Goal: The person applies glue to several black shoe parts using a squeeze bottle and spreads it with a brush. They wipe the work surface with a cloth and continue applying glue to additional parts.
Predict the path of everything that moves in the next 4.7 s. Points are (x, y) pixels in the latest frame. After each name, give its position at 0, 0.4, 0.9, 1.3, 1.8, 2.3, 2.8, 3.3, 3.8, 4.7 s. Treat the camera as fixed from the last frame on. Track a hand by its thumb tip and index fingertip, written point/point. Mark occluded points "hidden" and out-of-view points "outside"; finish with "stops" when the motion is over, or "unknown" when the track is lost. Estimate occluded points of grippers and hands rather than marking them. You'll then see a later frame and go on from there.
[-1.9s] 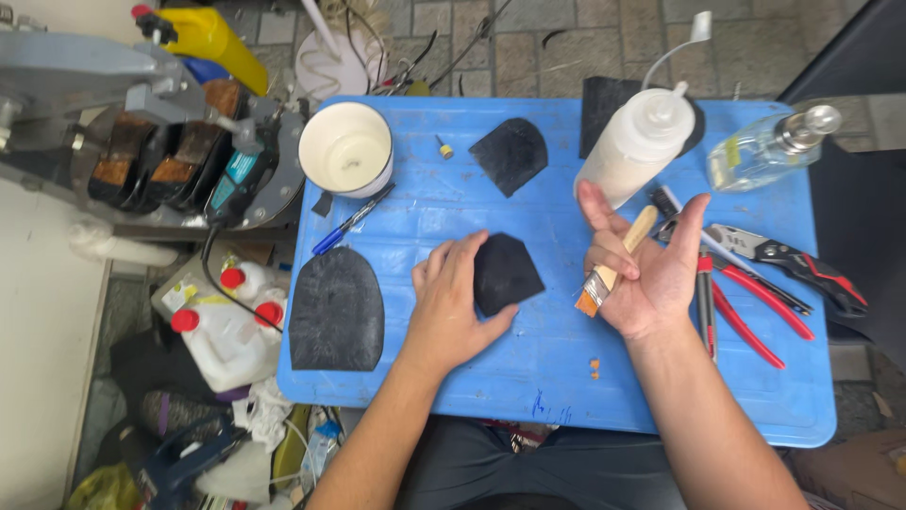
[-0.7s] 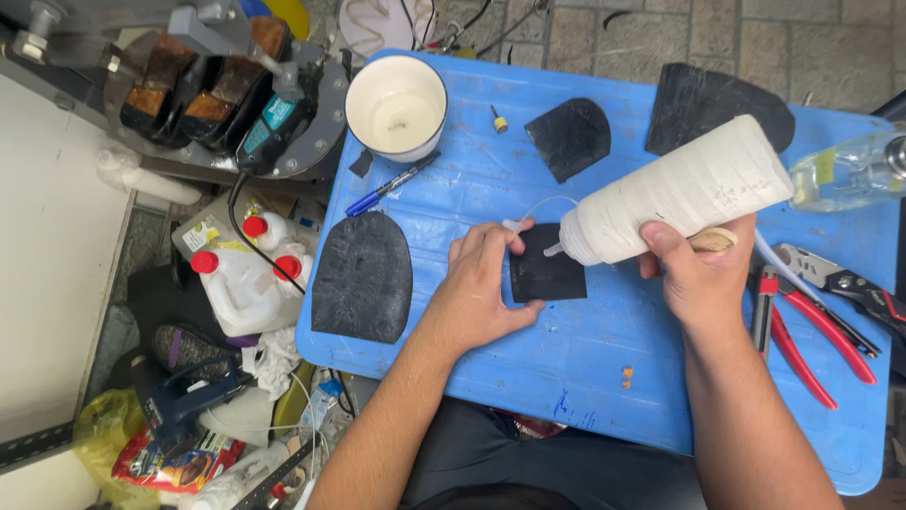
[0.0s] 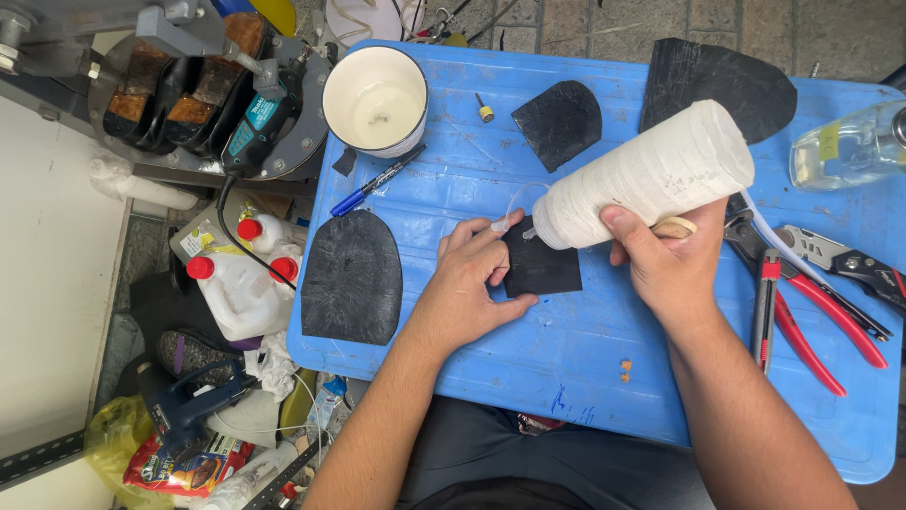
white squeeze glue bottle: (641, 177) (661, 173) (676, 183) (650, 194) (653, 182) (657, 174) (698, 154) (711, 128) stops
wooden-handled brush: (674, 228) (688, 225) (715, 231) (694, 234) (687, 230) (660, 237) (662, 239) (637, 270) (644, 210) (588, 228)
black rubber heel piece: (541, 259) (542, 258) (542, 258) (540, 258) (539, 257) (535, 256) (537, 272) (526, 280) (526, 273) (529, 273)
left hand: (531, 307)/(487, 286) (531, 307)/(487, 286) (531, 306)/(489, 284) (529, 308)/(488, 285) (528, 308)/(484, 285) (526, 306)/(489, 277) (519, 315)/(501, 275) (515, 322)/(489, 275) (520, 321)/(508, 249) (523, 322)/(516, 235)
right hand: (613, 207)/(663, 167) (626, 201)/(680, 166) (643, 213)/(690, 163) (624, 218)/(664, 174) (625, 207)/(681, 167) (671, 171)/(650, 178) (741, 149)/(637, 163) (681, 212)/(652, 221) (619, 217)/(647, 195) (575, 235)/(582, 219)

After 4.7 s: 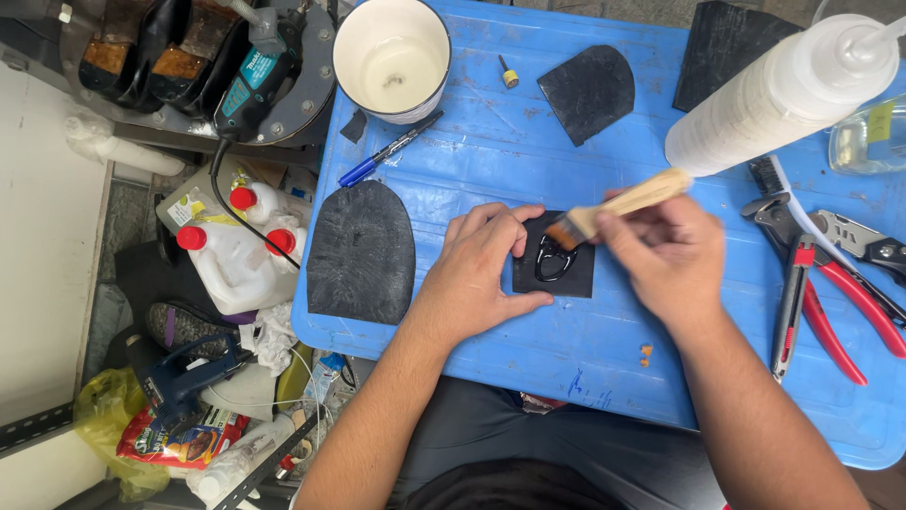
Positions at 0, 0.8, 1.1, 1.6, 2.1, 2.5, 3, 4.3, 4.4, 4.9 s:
wooden-handled brush: (620, 207) (658, 191) (634, 209) (637, 215) (685, 198) (619, 240) (635, 223) (623, 233) (611, 236) (618, 236)
black rubber heel piece: (553, 255) (555, 253) (562, 259) (563, 261) (560, 258) (553, 266) (553, 266) (534, 265) (533, 266) (539, 271)
left hand: (545, 306)/(542, 213) (551, 307)/(530, 236) (561, 304)/(525, 254) (581, 297)/(533, 258) (602, 291)/(518, 236) (544, 313)/(545, 199) (561, 315)/(525, 220) (524, 335)/(531, 191) (509, 322)/(537, 190) (519, 318)/(524, 206)
right hand: (606, 214)/(613, 196) (635, 194)/(649, 183) (619, 215)/(629, 201) (622, 217)/(635, 211) (661, 196)/(680, 188) (605, 247)/(612, 237) (615, 227)/(624, 217) (600, 242)/(610, 227) stops

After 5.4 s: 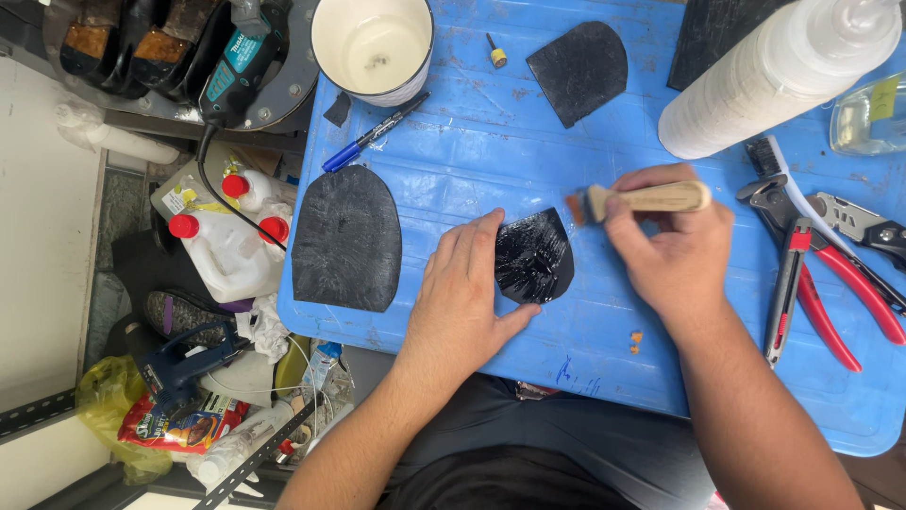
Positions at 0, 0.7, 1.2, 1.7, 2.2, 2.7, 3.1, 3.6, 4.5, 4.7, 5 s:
wooden-handled brush: (638, 200) (611, 210) (629, 207) (646, 201) (595, 244) (638, 217) (644, 202) (641, 210) (612, 219) (576, 242) (594, 226)
black rubber heel piece: (534, 256) (533, 252) (534, 250) (527, 245) (521, 245) (532, 255) (528, 262) (517, 261) (510, 267) (519, 268) (525, 269)
left hand: (533, 313)/(497, 210) (553, 303)/(491, 220) (555, 298)/(487, 219) (555, 291)/(476, 218) (499, 310)/(514, 166) (531, 309)/(496, 191) (537, 312)/(488, 210) (543, 304)/(477, 216) (501, 318)/(504, 190) (531, 318)/(496, 202) (546, 307)/(484, 212)
right hand: (612, 199)/(627, 193) (588, 216)/(603, 209) (603, 207)/(615, 203) (614, 196)/(628, 191) (576, 251)/(585, 231) (614, 218)/(626, 207) (616, 199)/(630, 197) (602, 217)/(614, 208) (584, 224)/(597, 213) (563, 244)/(573, 233) (578, 231)/(586, 223)

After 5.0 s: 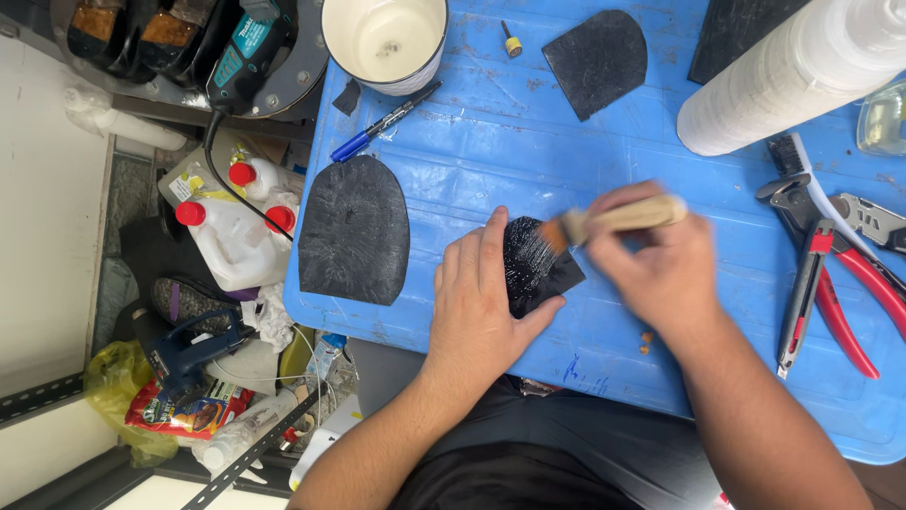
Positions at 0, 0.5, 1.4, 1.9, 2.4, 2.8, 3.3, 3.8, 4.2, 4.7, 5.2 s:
wooden-handled brush: (612, 222) (604, 231) (567, 263) (621, 220) (596, 232) (660, 209) (636, 211) (618, 208) (586, 234) (595, 248) (674, 198)
black rubber heel piece: (538, 265) (535, 268) (510, 265) (515, 266) (511, 267) (503, 254) (530, 268) (527, 269) (527, 267) (527, 266) (500, 263)
left hand: (558, 304)/(498, 205) (557, 302)/(487, 216) (496, 334)/(506, 188) (505, 325)/(516, 183) (515, 322)/(507, 174) (493, 300)/(456, 162) (535, 316)/(489, 186) (517, 329)/(490, 181) (518, 325)/(493, 182) (519, 324)/(495, 182) (466, 305)/(506, 180)
right hand: (594, 227)/(603, 219) (590, 239)/(597, 229) (547, 274)/(550, 253) (584, 225)/(602, 220) (575, 236)/(587, 228) (632, 211)/(651, 193) (612, 217)/(628, 191) (587, 206)/(602, 192) (573, 239)/(587, 228) (582, 262)/(594, 249) (643, 203)/(659, 191)

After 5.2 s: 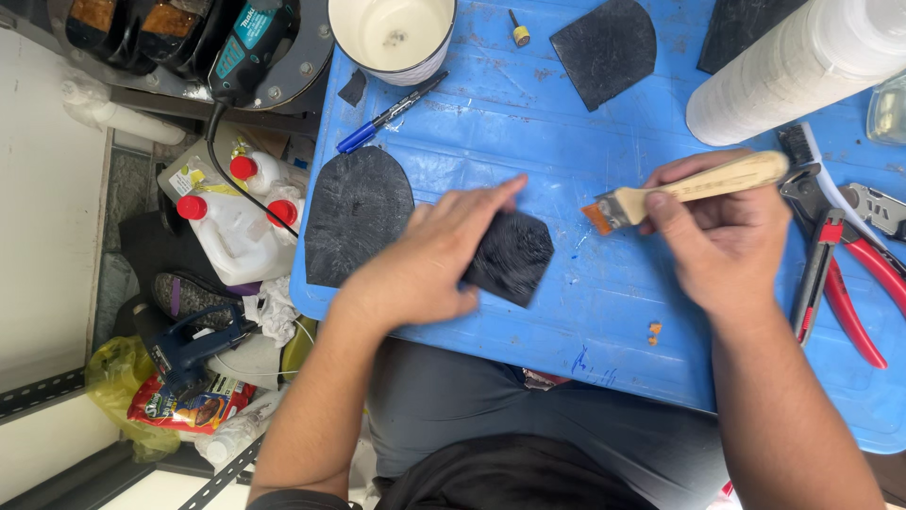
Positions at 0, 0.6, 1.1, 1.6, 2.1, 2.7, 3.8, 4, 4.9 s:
wooden-handled brush: (684, 190) (565, 190) (585, 206) (611, 190) (553, 197) (582, 169) (682, 172) (681, 173) (748, 168)
black rubber heel piece: (510, 256) (512, 245) (509, 244) (507, 261) (522, 244) (522, 253) outside outside outside
left hand: (474, 298)/(516, 173) (531, 289)/(464, 200) (527, 294)/(470, 197) (472, 319)/(476, 189) (563, 280)/(462, 206) (545, 300)/(476, 197) (526, 55)/outside (551, 3)/outside (465, 215)/(469, 178)
right hand: (653, 195)/(669, 183) (556, 209)/(562, 182) (573, 221)/(579, 199) (592, 206)/(602, 174) (541, 209)/(546, 183) (571, 175)/(583, 154) (659, 169)/(686, 152) (659, 170)/(685, 154) (726, 167)/(750, 163)

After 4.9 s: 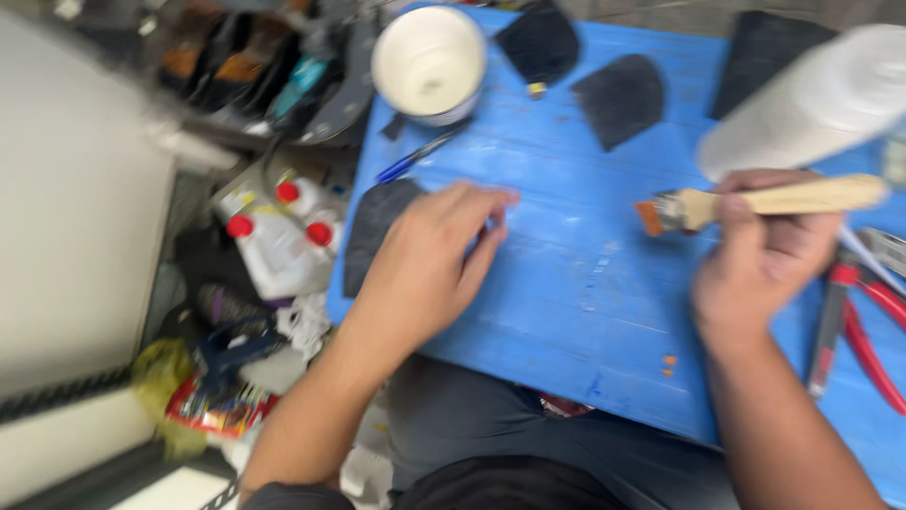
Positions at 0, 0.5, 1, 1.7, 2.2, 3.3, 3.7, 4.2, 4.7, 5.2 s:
wooden-handled brush: (757, 203) hidden hidden (863, 198) (860, 193) (858, 185) (850, 190) (844, 181) (829, 183) (831, 185)
crumpled white cloth: (303, 324) (313, 298) (282, 334) (591, 275) (579, 211) (547, 255) (569, 233) (567, 232) (548, 245) (380, 379)
left hand: (489, 227)/(495, 194) (312, 310)/(293, 294) (284, 330)/(272, 334) (671, 326)/(678, 292) (657, 216)/(651, 205) (616, 268)/(642, 261) (649, 240)/(660, 225) (658, 236)/(656, 230) (629, 246)/(629, 240) (450, 374)/(445, 360)

